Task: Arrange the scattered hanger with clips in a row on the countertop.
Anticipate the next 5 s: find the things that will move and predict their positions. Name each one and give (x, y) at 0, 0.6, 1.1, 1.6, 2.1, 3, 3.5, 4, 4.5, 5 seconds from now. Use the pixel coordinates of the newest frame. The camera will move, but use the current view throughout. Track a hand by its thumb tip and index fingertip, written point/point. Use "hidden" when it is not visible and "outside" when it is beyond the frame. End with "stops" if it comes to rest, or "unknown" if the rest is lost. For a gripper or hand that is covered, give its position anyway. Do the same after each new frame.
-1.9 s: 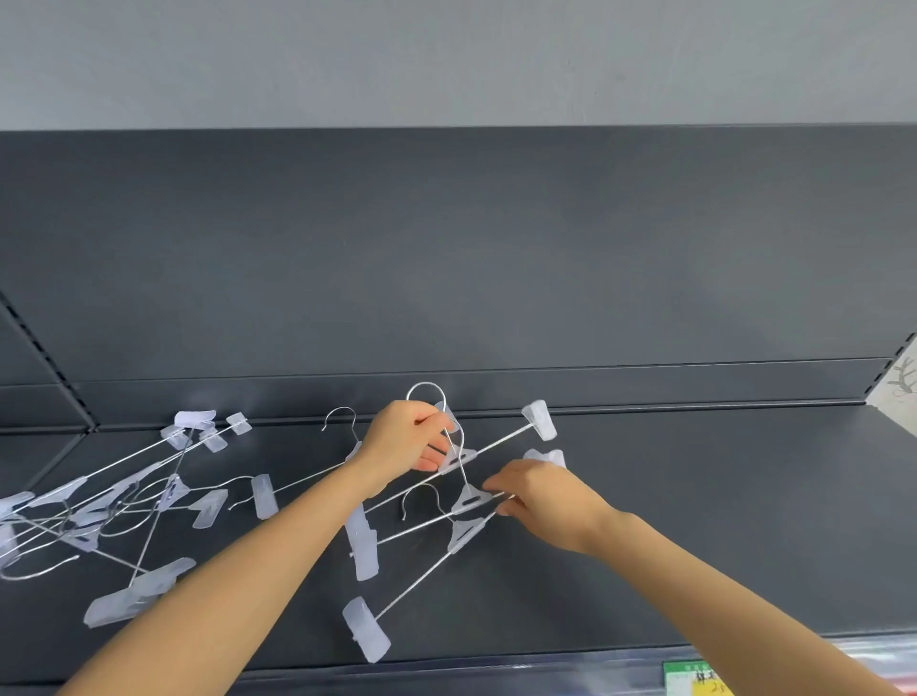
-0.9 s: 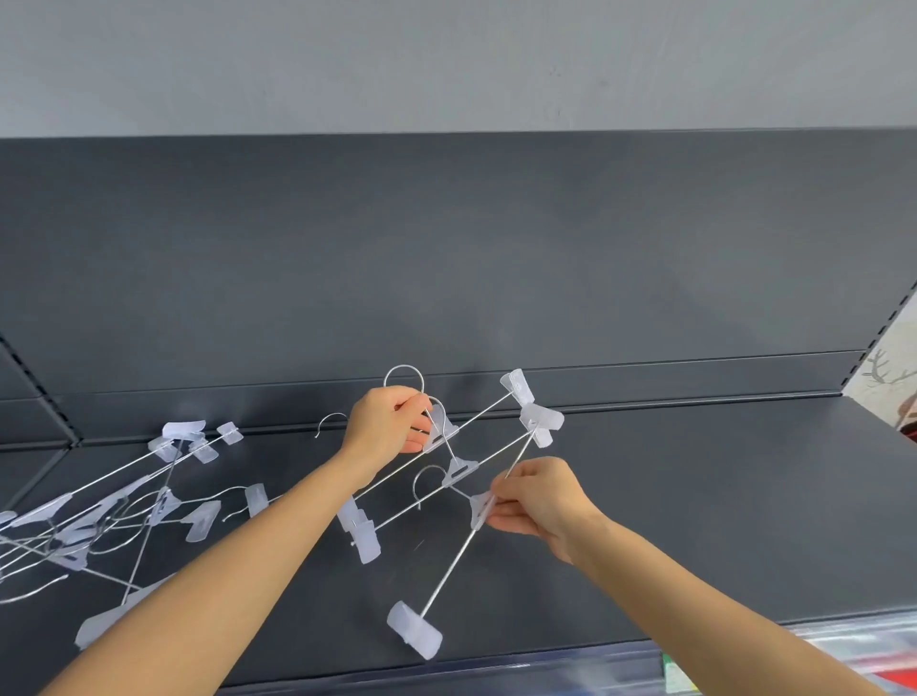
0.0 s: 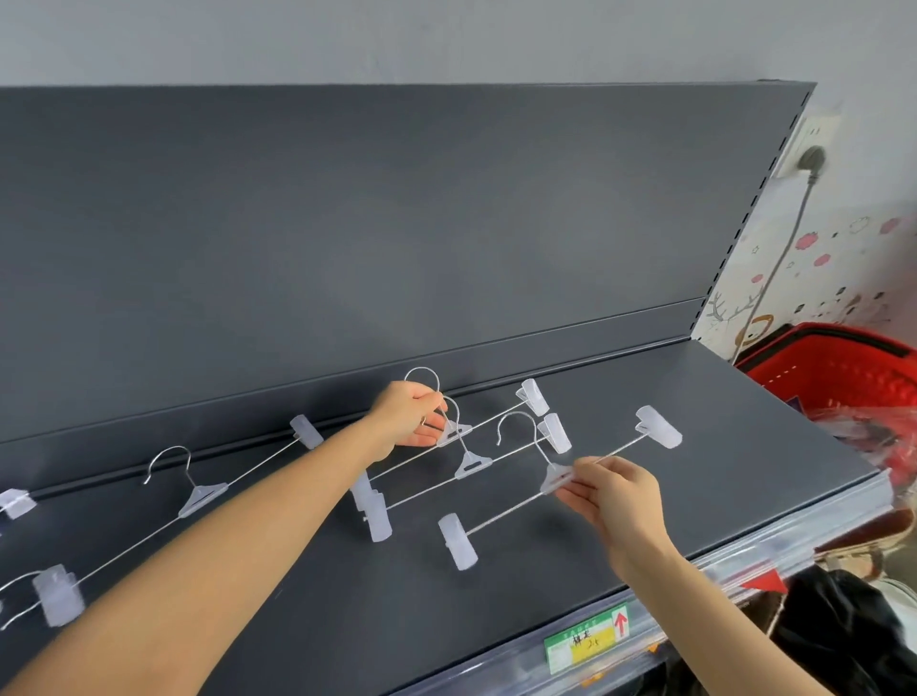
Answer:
white clip hanger: (450, 432) (460, 414) (471, 427) (467, 421) (458, 418) (450, 436) (443, 440) stops
white clip hanger: (556, 476) (514, 479) (518, 490) (497, 487) (488, 465) (513, 477) (521, 491) (503, 496) (501, 502) (493, 493)
left hand: (437, 399)/(445, 413) (441, 384)/(450, 399) (459, 400)/(460, 413) (453, 393)/(449, 408) (433, 398)/(449, 370) (430, 454)/(427, 414) (436, 444)/(430, 416) (429, 475)/(417, 482) (430, 467)/(421, 451) (429, 474)/(426, 478)
right hand: (577, 475)/(571, 475) (531, 474)/(528, 474) (521, 488)/(532, 492) (503, 482)/(516, 494) (493, 461)/(513, 475) (521, 468)/(556, 480) (527, 488)/(543, 497) (509, 490)/(521, 499) (509, 497)/(505, 500) (503, 484)/(512, 491)

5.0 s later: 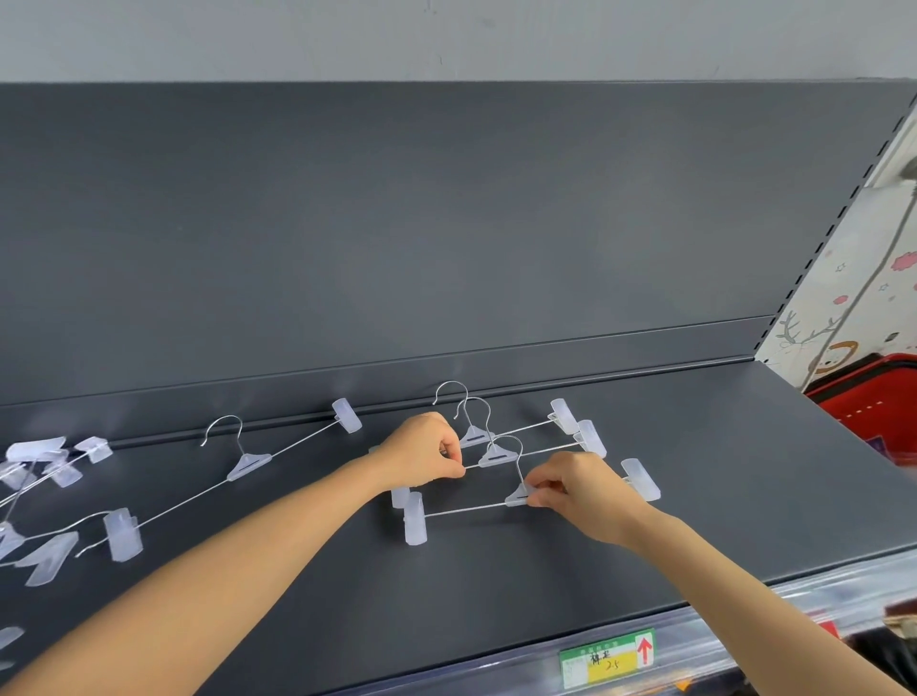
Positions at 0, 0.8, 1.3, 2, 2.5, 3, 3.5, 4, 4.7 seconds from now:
white clip hanger: (521, 495) (517, 495) (516, 489) (517, 482) (518, 483) (520, 479) (531, 482) (541, 489) (533, 491)
right hand: (532, 488)/(540, 496) (529, 488)/(556, 500) (534, 476)/(541, 484) (536, 463)/(547, 481) (535, 465)/(552, 481) (539, 466)/(534, 476) (539, 472)/(550, 483) (548, 487)/(580, 504) (540, 494)/(541, 485)

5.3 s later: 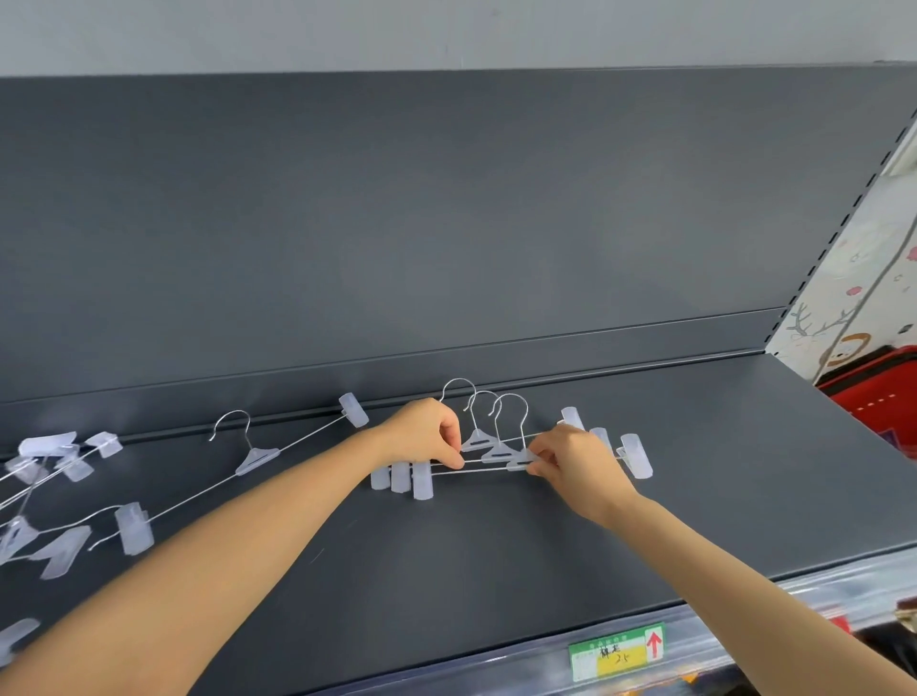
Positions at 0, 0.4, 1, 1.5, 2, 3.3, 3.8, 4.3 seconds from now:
white clip hanger: (256, 459) (256, 459) (256, 459) (256, 459) (250, 464) (231, 441) (223, 433) (236, 430)
white clip hanger: (17, 535) (17, 535) (17, 535) (17, 535) (17, 535) (17, 535) (31, 534) (56, 523)
left hand: (457, 464)/(454, 455) (462, 467)/(463, 460) (395, 446)/(397, 399) (187, 521)/(181, 467) (22, 562)/(31, 507) outside (7, 511)/(8, 527) (45, 500)/(73, 511)
right hand: (535, 458)/(550, 474) (536, 458)/(544, 470) (472, 435)/(470, 404) (325, 473)/(325, 459) (223, 483)/(236, 457) (233, 443)/(219, 455) (217, 441)/(203, 449) (227, 441)/(213, 444)

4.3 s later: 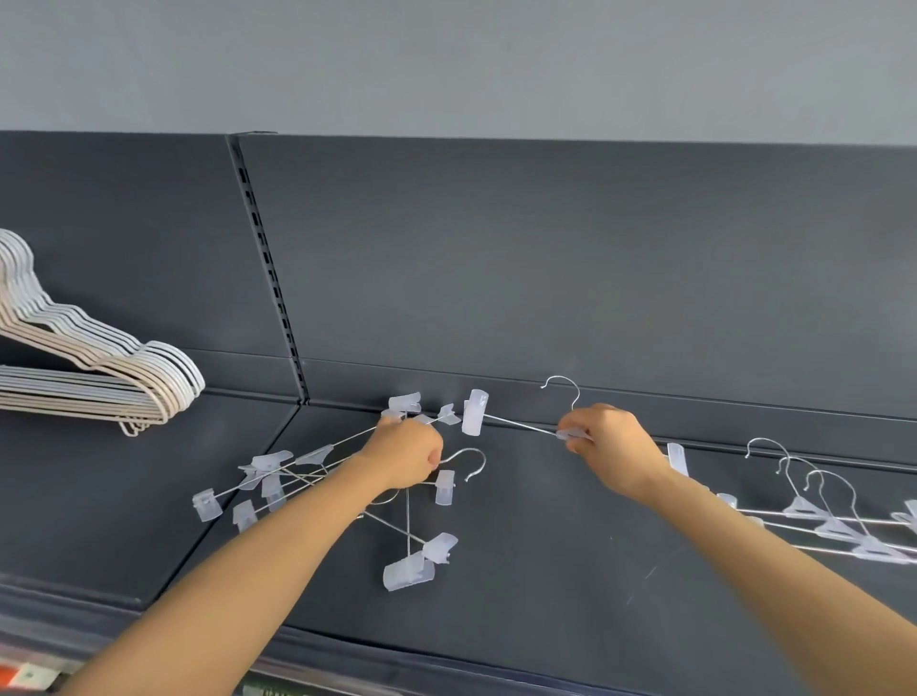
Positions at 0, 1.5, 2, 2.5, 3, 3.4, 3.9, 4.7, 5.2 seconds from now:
white clip hanger: (576, 433) (532, 458) (474, 457) (443, 488) (476, 494) (510, 488) (676, 500) outside (901, 560)
white clip hanger: (408, 471) (389, 417) (364, 455) (362, 450) (356, 404) (358, 394) (471, 380) (729, 424) (756, 434)
left hand: (424, 450)/(434, 465) (407, 424)/(386, 399) (361, 453)/(352, 446) (360, 456)/(360, 438) (350, 396)/(355, 388) (353, 387)/(358, 381) (482, 367)/(485, 360) (748, 432)/(763, 421) (777, 440)/(784, 430)
right hand: (577, 441)/(562, 441) (522, 464)/(511, 465) (446, 476)/(450, 472) (423, 494)/(419, 499) (453, 501)/(445, 505) (497, 501)/(481, 480) (650, 524)/(663, 469) outside/(912, 539) outside/(894, 548)

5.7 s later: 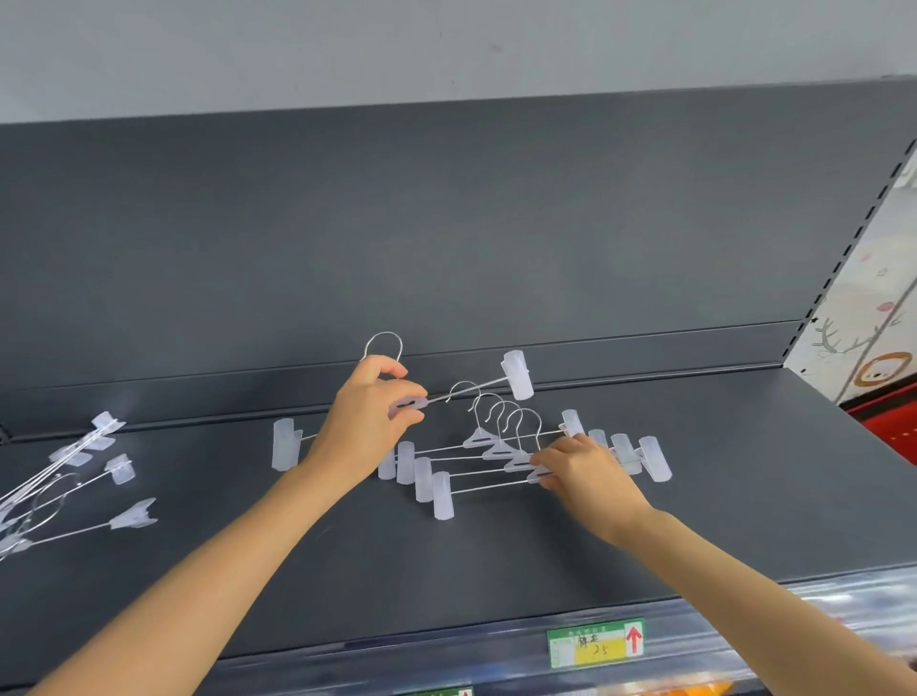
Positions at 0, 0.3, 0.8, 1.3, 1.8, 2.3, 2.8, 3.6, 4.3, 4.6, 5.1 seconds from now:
white clip hanger: (542, 472) (542, 472) (545, 472) (565, 488) (558, 505) (574, 494) (565, 488) (565, 489) (525, 487) stops
white clip hanger: (405, 403) (423, 425) (533, 464) (462, 444) stops
left hand: (413, 405)/(423, 396) (423, 431)/(436, 402) (537, 479)/(532, 451) (511, 510)/(490, 425) (466, 486)/(446, 429) (448, 468)/(444, 434) (442, 467)/(449, 446) (531, 493)/(496, 416) (478, 499)/(471, 423) (478, 499)/(467, 422) (446, 502)/(421, 415)
right hand: (548, 471)/(536, 461) (555, 466)/(553, 433) (612, 509)/(575, 492) (647, 517)/(610, 503) (568, 506)/(570, 494) (589, 498)/(616, 504) (578, 494)/(592, 501) (563, 492)/(564, 447) (530, 487)/(523, 435) (523, 491)/(523, 436) (491, 479)/(499, 447)

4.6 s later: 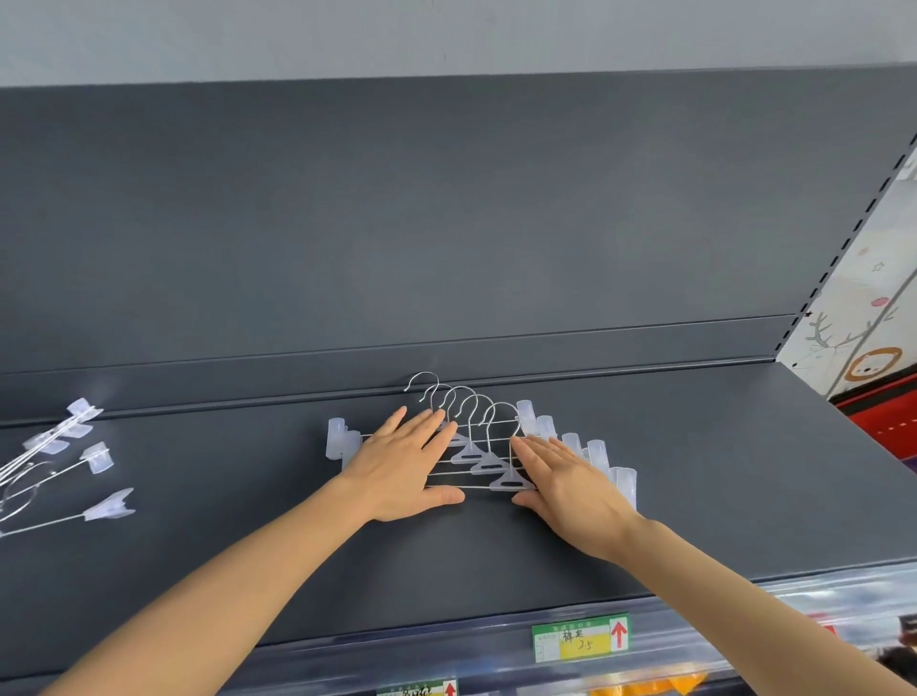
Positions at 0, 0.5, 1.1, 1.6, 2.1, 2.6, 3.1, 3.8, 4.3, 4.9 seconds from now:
white clip hanger: hidden outside outside outside outside outside outside outside outside (63, 548)
left hand: (465, 492)/(456, 413) (432, 495)/(409, 406) (239, 564)/(224, 469) outside outside outside outside outside outside outside
right hand: (512, 484)/(512, 428) (479, 473)/(489, 439) (323, 531)/(318, 461) (76, 599)/(98, 521) (8, 525)/(43, 489) outside (2, 484)/(18, 496) (37, 463)/(39, 471) outside/(55, 458) (88, 510)/(112, 467)

